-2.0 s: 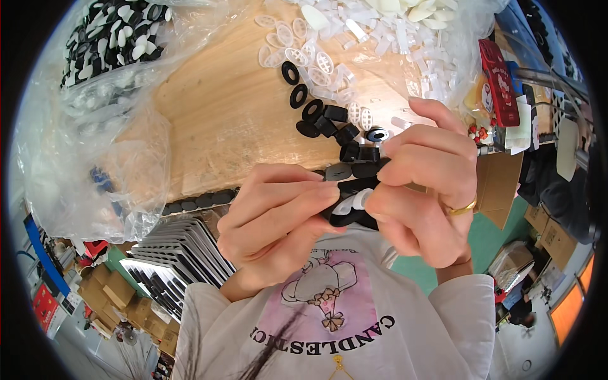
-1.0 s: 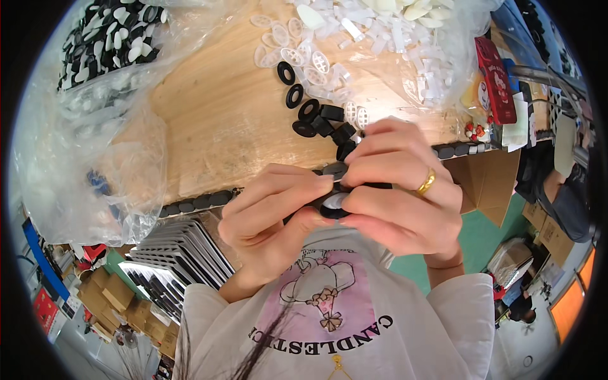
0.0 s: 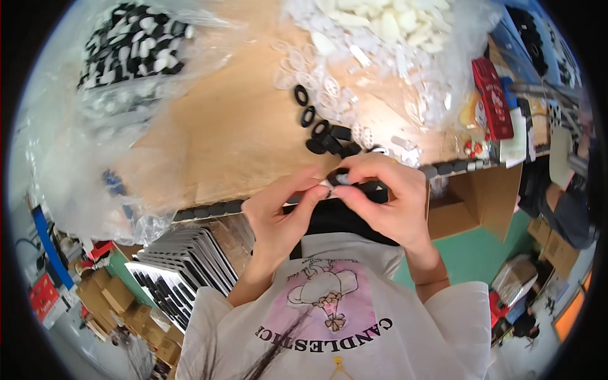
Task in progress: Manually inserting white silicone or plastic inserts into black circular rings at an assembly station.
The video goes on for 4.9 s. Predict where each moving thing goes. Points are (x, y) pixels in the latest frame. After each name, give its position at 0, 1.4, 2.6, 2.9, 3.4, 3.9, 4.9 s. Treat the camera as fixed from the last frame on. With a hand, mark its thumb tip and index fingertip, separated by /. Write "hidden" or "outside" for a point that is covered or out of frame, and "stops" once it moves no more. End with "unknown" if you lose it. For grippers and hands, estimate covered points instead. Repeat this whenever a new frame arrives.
black oval ring: (338, 177) (345, 102) (278, 145) (275, 158) (282, 147) (285, 157) (315, 186)
white soft insert: (336, 180) hidden (321, 131) (320, 159) (330, 156) (298, 166) (318, 186)
left hand: (316, 189)/(312, 169) (148, 232)/(135, 223) (308, 127)/(318, 121) (297, 149)/(309, 141) (266, 145)/(289, 131) (266, 160)/(283, 135) (299, 175)/(300, 178)
right hand: (340, 191)/(352, 177) (352, 104)/(345, 106) (346, 144)/(343, 122) (331, 181)/(338, 154) (337, 168)/(349, 154) (304, 171)/(308, 165) (315, 196)/(361, 165)

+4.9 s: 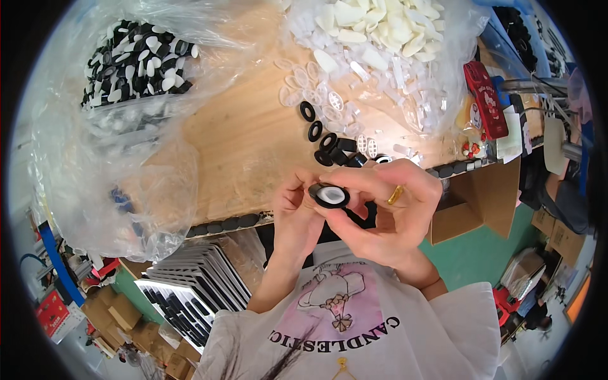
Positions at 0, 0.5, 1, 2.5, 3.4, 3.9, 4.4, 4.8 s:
black oval ring: (329, 196) (330, 200) (338, 196) (339, 199) (327, 198) (331, 195) (340, 201) (320, 196)
white soft insert: (332, 195) (332, 200) (339, 195) (343, 198) (327, 198) (331, 195) (345, 188) (332, 175)
clear oval cap: hidden hidden hidden hidden hidden (367, 199) (342, 199) (320, 200)
left hand: (313, 187)/(313, 189) (322, 191)/(317, 180) (320, 185)/(324, 175) (341, 204)/(338, 193) (333, 209)/(319, 182) (332, 203)/(322, 181) (342, 214)/(338, 187) (329, 208)/(317, 178)
right hand: (329, 205)/(372, 173) (338, 213)/(339, 179) (344, 206)/(341, 176) (361, 205)/(357, 192) (351, 108)/(348, 102) (373, 211)/(349, 198) (350, 219)/(347, 211) (337, 206)/(332, 195)

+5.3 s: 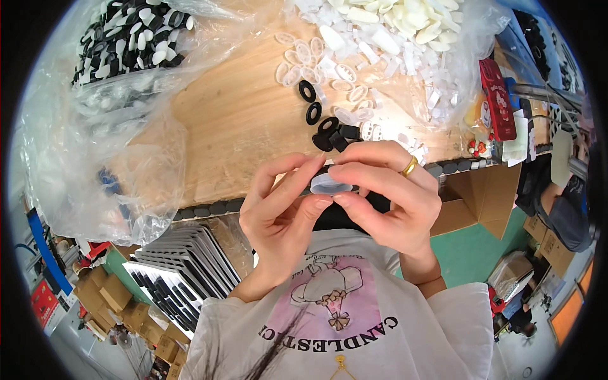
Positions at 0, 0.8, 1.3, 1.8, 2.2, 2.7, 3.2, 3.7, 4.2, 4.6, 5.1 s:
black oval ring: (325, 177) (343, 212) (337, 235) (318, 209) hidden hidden hidden hidden hidden hidden hidden
white soft insert: (334, 170) (337, 181) (348, 209) (322, 176) hidden hidden hidden hidden hidden hidden hidden
black oval ring: (307, 91) (307, 91) (307, 91) (307, 91) (307, 91) (308, 97) (306, 142) (311, 150) (319, 149) (317, 168) (311, 175)
white soft insert: hidden hidden hidden hidden hidden hidden (335, 148) (327, 140) (343, 135) (323, 168) (317, 177)
clear oval cap: (331, 184) (343, 227) hidden hidden hidden hidden hidden hidden hidden hidden hidden
left hand: (330, 194)/(317, 157) (321, 212)/(335, 204) (323, 243)/(330, 237) (292, 195)/(302, 194) (120, 46)/(111, 32) (303, 105)/(305, 87) (318, 158)/(298, 117) (310, 167)/(290, 140) (310, 160)/(293, 113) (310, 175)/(304, 157) (311, 171)/(303, 158)
right hand: (342, 191)/(342, 167) (354, 217)/(361, 188) (344, 222)/(355, 172) (310, 215)/(328, 185) (384, 50)/(379, 27) (386, 61)/(393, 52) (346, 154)/(360, 143) (327, 170)/(337, 143) (328, 166)/(352, 120) (320, 185)/(379, 129) (322, 188)/(339, 159)

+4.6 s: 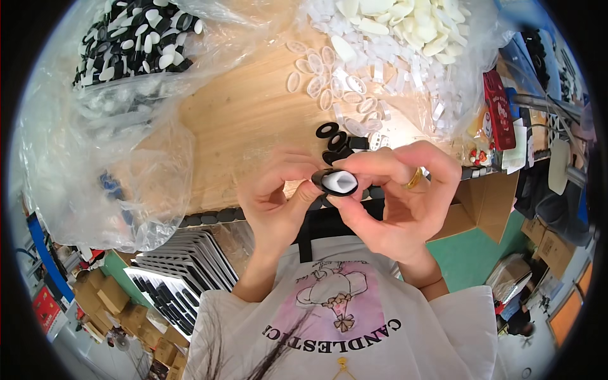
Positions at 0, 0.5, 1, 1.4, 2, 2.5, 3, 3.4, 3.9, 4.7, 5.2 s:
black oval ring: (334, 182) (330, 189) (330, 190) (337, 189) (336, 196) (343, 185) (337, 168) (342, 185) (348, 194) (353, 211) (360, 214)
white soft insert: (339, 181) (332, 190) (330, 195) (336, 194) (333, 201) (338, 191) (332, 172) (337, 189) (342, 198) (350, 212) (359, 214)
translucent plastic strip: hidden hidden hidden hidden hidden hidden hidden hidden (405, 177) (364, 208) (373, 214)
left hand: (324, 187)/(318, 170) (325, 183)/(317, 170) (308, 176)/(318, 161) (320, 186)/(325, 166) (312, 186)/(316, 167) (342, 208)/(327, 164) (331, 180)/(325, 152) (332, 193)/(325, 165) (332, 199)/(331, 176) (336, 212)/(337, 189) (358, 233)/(353, 195)
right hand: (335, 198)/(396, 148) (337, 201)/(359, 176) (341, 199)/(346, 192) (349, 200)/(350, 184) (353, 214)/(340, 178) (347, 200)/(357, 188) (396, 94)/(385, 79) (398, 94)/(389, 78) (423, 167)/(430, 171) (369, 201)/(374, 200) (370, 207)/(386, 208)

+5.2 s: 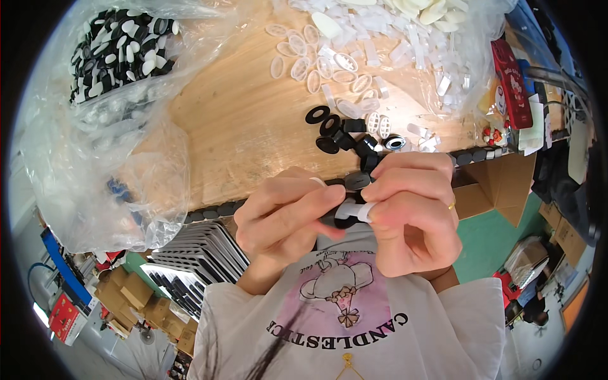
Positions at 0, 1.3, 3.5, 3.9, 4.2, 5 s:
black oval ring: (340, 214) (350, 200) (312, 180) (311, 200) (299, 175) (313, 189)
white soft insert: (345, 211) (348, 196) (352, 174) (350, 168) (337, 154) (327, 195)
translucent plastic strip: (359, 212) (437, 160) hidden hidden hidden hidden
left hand: (346, 231)/(336, 190) (343, 205)/(343, 171) (347, 171)/(352, 155) (348, 178)/(340, 160) (332, 168)/(324, 137) (324, 216)/(301, 168)
right hand: (358, 202)/(371, 206) (452, 166)/(449, 167) (376, 180)/(376, 169) (367, 178)/(367, 162) (356, 161)/(354, 150) (345, 202)/(353, 200)

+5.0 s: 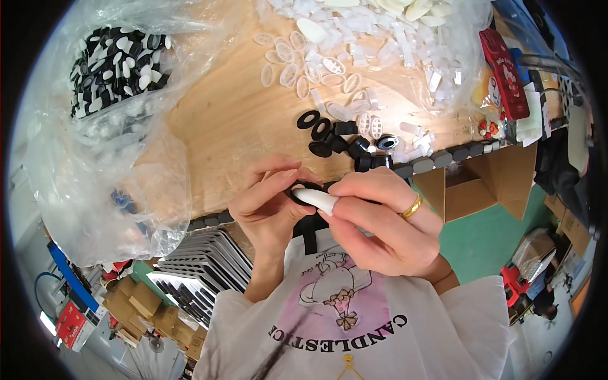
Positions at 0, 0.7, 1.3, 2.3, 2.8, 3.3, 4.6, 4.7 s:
black oval ring: (304, 193) (305, 190) (320, 201) (333, 194) (334, 203) (320, 183) (331, 202) (332, 205)
white soft insert: (316, 199) (319, 192) (324, 201) (333, 193) (334, 202) (320, 182) (331, 198) (333, 200)
left hand: (316, 219)/(291, 173) (303, 207)/(268, 155) (318, 193)/(305, 173) (323, 193)/(318, 182) (317, 195)/(320, 180) (316, 193)/(307, 163) (332, 205)/(321, 182) (330, 207)/(322, 184)
right hand: (336, 205)/(341, 203) (328, 207)/(332, 191) (332, 219)/(366, 169) (342, 214)/(390, 163) (344, 223)/(391, 167) (352, 177)/(343, 153) (350, 206)/(360, 205) (345, 209)/(351, 204)

